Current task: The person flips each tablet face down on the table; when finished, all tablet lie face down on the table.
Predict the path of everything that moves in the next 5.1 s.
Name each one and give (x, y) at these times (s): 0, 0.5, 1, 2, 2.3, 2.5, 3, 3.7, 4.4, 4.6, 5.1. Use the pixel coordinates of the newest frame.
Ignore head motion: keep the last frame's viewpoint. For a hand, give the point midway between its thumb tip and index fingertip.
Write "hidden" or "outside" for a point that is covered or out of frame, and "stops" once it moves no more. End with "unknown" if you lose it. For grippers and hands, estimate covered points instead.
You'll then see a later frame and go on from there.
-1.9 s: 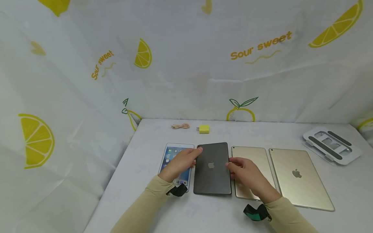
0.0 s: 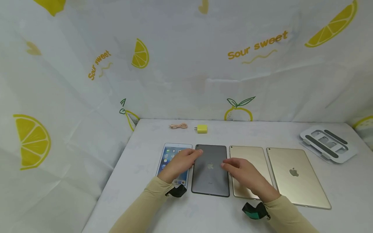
left hand: (205, 153) (206, 154) (206, 153) (166, 158) (167, 159) (167, 159) (166, 155) (165, 148) (167, 146) stops
right hand: (227, 164) (227, 164) (227, 164) (184, 159) (184, 158) (183, 159) (184, 157) (183, 156) (180, 157) (180, 157) (177, 157)

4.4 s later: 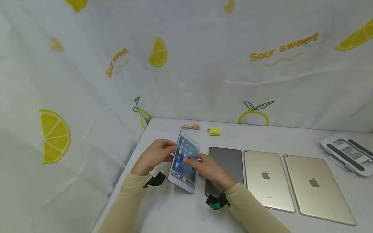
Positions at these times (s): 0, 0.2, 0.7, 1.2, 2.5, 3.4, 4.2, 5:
left hand: (181, 148) (182, 148) (184, 147) (185, 148) (190, 151) (191, 156) (190, 157) (186, 157)
right hand: (194, 159) (194, 159) (191, 159) (191, 158) (190, 157) (200, 155) (209, 157) (208, 162)

